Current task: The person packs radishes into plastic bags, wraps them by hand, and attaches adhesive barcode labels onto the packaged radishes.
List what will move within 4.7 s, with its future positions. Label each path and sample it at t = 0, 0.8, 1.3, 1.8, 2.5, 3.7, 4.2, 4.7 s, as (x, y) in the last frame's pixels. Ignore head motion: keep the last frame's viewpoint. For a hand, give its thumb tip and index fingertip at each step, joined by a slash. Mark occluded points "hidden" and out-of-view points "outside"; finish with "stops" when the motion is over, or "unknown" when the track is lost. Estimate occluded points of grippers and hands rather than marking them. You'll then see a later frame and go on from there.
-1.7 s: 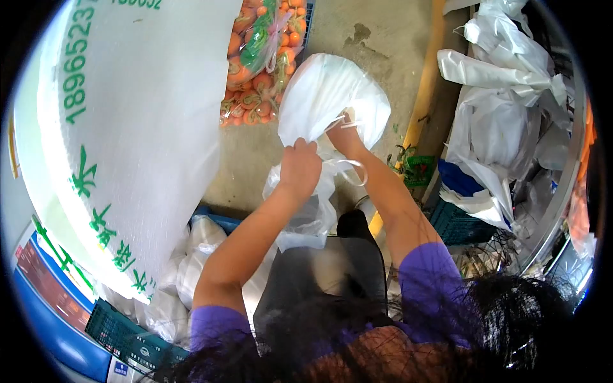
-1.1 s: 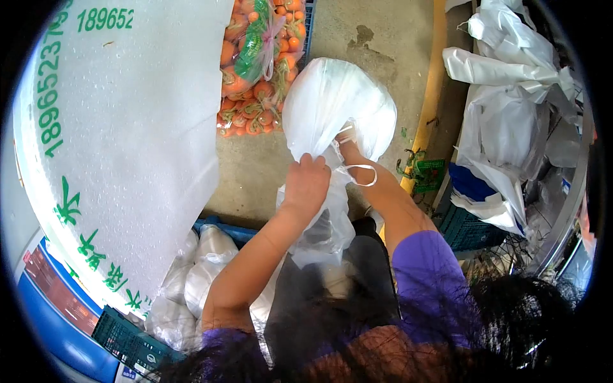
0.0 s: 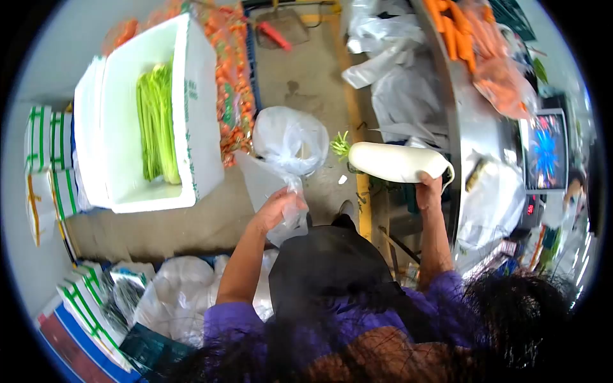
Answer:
clear plastic bag: (273, 191) (479, 330) (446, 339) (460, 318) (471, 323) (460, 311) (452, 324) (445, 331)
white radish: (397, 163) (427, 289) (461, 347) (463, 314) (474, 319) hidden hidden hidden
left hand: (293, 193)/(302, 192) (476, 339)/(473, 335) (477, 340)/(475, 341) (476, 313)/(475, 312) (471, 313)/(468, 310) (466, 321)/(467, 319) (454, 328)/(460, 313) (444, 326)/(447, 322)
right hand: (422, 173)/(424, 155) (411, 303)/(426, 284) (432, 341)/(436, 335) (448, 322)/(450, 315) (464, 336)/(467, 334) (453, 298)/(454, 295) (437, 326)/(445, 322) (428, 328)/(436, 322)

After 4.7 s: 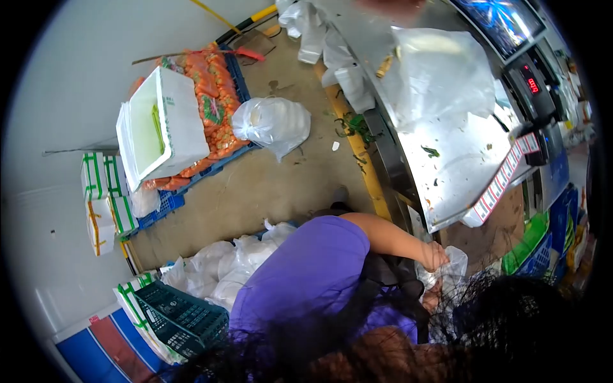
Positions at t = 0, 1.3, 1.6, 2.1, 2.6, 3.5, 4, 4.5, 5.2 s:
large white plastic sack of radishes: (273, 124) (273, 124) (273, 124) (273, 124) (260, 118) (264, 122) (274, 129) (270, 130) (273, 126)
clear plastic bag: (446, 282) (244, 167) (244, 169) (241, 174) (243, 167) (244, 155) hidden hidden (228, 143)
white radish: hidden hidden hidden hidden (261, 110) (254, 121) (257, 120) (257, 111) (314, 133)
white plastic string: hidden (271, 146) (271, 146) (271, 146) (271, 146) (265, 153) (262, 157) (280, 120) (316, 159)
left hand: (433, 269)/(439, 264) (234, 189)/(238, 195) (234, 189)/(238, 194) (234, 191)/(237, 197) (229, 190)/(232, 196) (238, 165)/(243, 167) (255, 149)/(256, 149) (243, 142)/(245, 144) (219, 155)/(225, 152)
right hand: (423, 280)/(436, 272) (252, 117)/(250, 117) (268, 124)/(270, 125) (264, 127)/(266, 128) (256, 115)/(262, 116) (248, 123)/(255, 124) (254, 119)/(259, 122) (260, 104)/(259, 110) (318, 150)/(327, 144)

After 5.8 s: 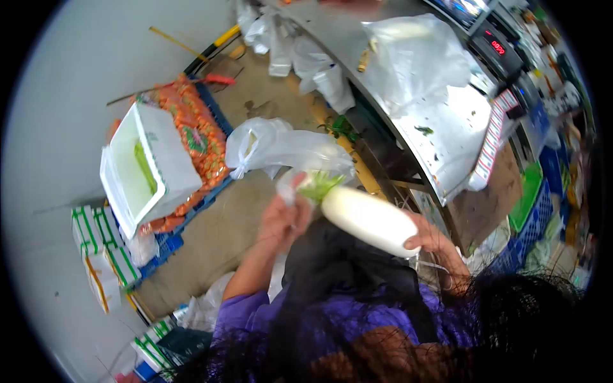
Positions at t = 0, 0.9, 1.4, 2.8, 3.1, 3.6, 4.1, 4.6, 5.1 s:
clear plastic bag: (308, 157) (511, 260) (512, 219) (492, 195) (492, 193) (491, 192) (491, 199) (504, 211) (508, 213)
white radish: hidden hidden (505, 207) (497, 192) (495, 190) (494, 190) (491, 188) hidden hidden
white radish: (370, 220) (468, 283) (485, 225) (483, 204) (483, 203) (482, 203) (481, 203) (493, 212) (488, 211)
white plastic string: (428, 260) (445, 314) (471, 245) (520, 260) hidden hidden hidden hidden hidden
left hand: (296, 207)/(302, 179) (538, 282)/(540, 270) (532, 223)/(532, 216) (511, 195)/(510, 190) (510, 195)/(506, 189) (504, 192)/(497, 179) (512, 188)/(511, 187) (536, 200)/(534, 196) (536, 208)/(535, 202)
right hand: (407, 246)/(387, 216) (503, 294)/(495, 284) (521, 236)/(512, 230) (547, 264)/(547, 261) (511, 277)/(517, 271) (518, 225)/(518, 221) (504, 219)/(512, 208) (521, 241)/(523, 244) (540, 242)/(536, 246)

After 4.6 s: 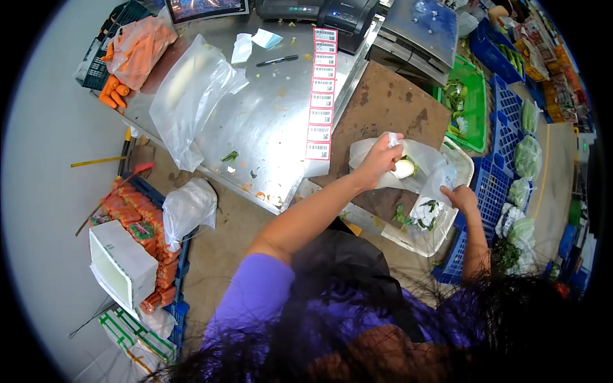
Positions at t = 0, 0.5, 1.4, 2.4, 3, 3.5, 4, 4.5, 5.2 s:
white radish: (399, 169) (393, 170) (381, 173) (381, 173) hidden hidden hidden hidden hidden
white radish: (181, 80) (181, 80) (181, 80) (181, 80) (184, 73) (175, 62) (169, 70) (160, 69) (177, 85)
clear plastic bag: (193, 98) (193, 98) (193, 98) (193, 98) (187, 84) (173, 46) (151, 49) (156, 88) (170, 96)
left hand: (401, 148)/(403, 139) (410, 157)/(413, 145) (319, 223)/(322, 213) (191, 224)/(194, 217) (184, 119)/(179, 114) (143, 73)/(145, 68) (121, 70)/(124, 68) (141, 122)/(146, 118) (143, 106)/(149, 106)
right hand: (443, 194)/(455, 193) (476, 183)/(473, 191) (465, 180)/(468, 176) (237, 195)/(239, 190) (238, 151)/(239, 143) (252, 154)/(253, 138) (253, 151)/(246, 141) (167, 97)/(163, 94) (161, 85)/(160, 82)

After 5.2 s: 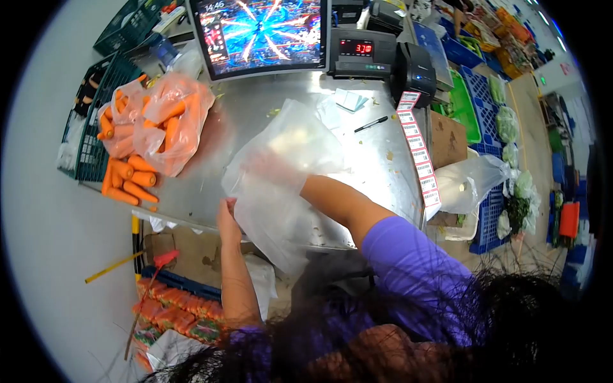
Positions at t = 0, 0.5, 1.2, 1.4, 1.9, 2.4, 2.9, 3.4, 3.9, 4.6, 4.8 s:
clear plastic bag: (467, 183) (467, 183) (467, 183) (467, 183) (467, 183) (467, 183) (467, 183) (469, 191) (481, 194) (476, 197) (463, 198)
white radish: (268, 165) (274, 167) (513, 189) (533, 201) (477, 182) (477, 180) (478, 189) (478, 186) hidden hidden hidden
clear plastic bag: (283, 182) (282, 178) (261, 165) (294, 146) stops
left hand: (225, 200)/(233, 198) (230, 155)/(234, 152) (215, 156)/(218, 154) (201, 186)/(202, 182) (364, 227)/(359, 221) (409, 224)/(408, 218) (438, 221)/(439, 214) (475, 200)/(463, 196) (496, 201)/(499, 196) (495, 206)/(495, 203) (469, 188)/(467, 187)
right hand: (253, 168)/(246, 163) (266, 172)/(257, 158) (514, 210)/(523, 202) (530, 205)/(539, 204) (473, 187)/(470, 176) (471, 195)/(471, 185) (493, 217)/(493, 213) (502, 173)/(505, 163) (506, 189)/(504, 191) (494, 191)/(489, 180) (481, 207)/(479, 207)

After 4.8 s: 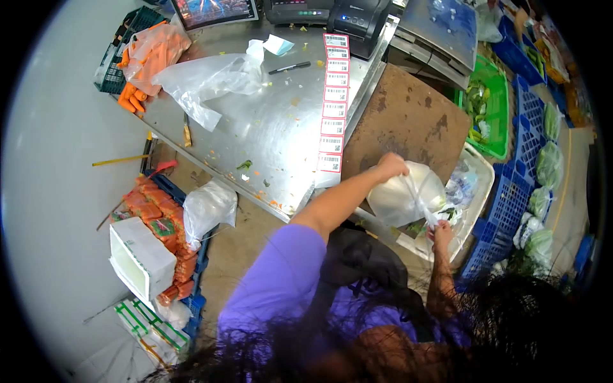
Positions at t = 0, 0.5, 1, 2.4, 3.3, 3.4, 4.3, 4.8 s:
clear plastic bag: (407, 194) (407, 189) (400, 187) (392, 168) (392, 168) (392, 168) (392, 168) (398, 187)
strip of red-bordered barcode labels: (334, 102) (334, 102) (334, 102) (335, 98) (313, 112) (311, 111) (313, 118) (315, 118)
single barcode label: hidden hidden hidden (329, 118) (411, 169) (411, 165) (398, 150) (410, 166)
left hand: (407, 179)/(405, 177) (407, 157)/(415, 164) (432, 197)/(436, 198) (329, 129)/(332, 119) (297, 130)/(305, 119) (296, 129)/(305, 118) (291, 145)/(297, 129) (271, 152)/(275, 139)
right hand: (436, 222)/(434, 222) (454, 196)/(447, 202) (441, 194)/(432, 176) (330, 116)/(325, 107) (407, 176)/(411, 171) (407, 175)/(411, 169) (318, 99)/(337, 85) (416, 197)/(435, 207)

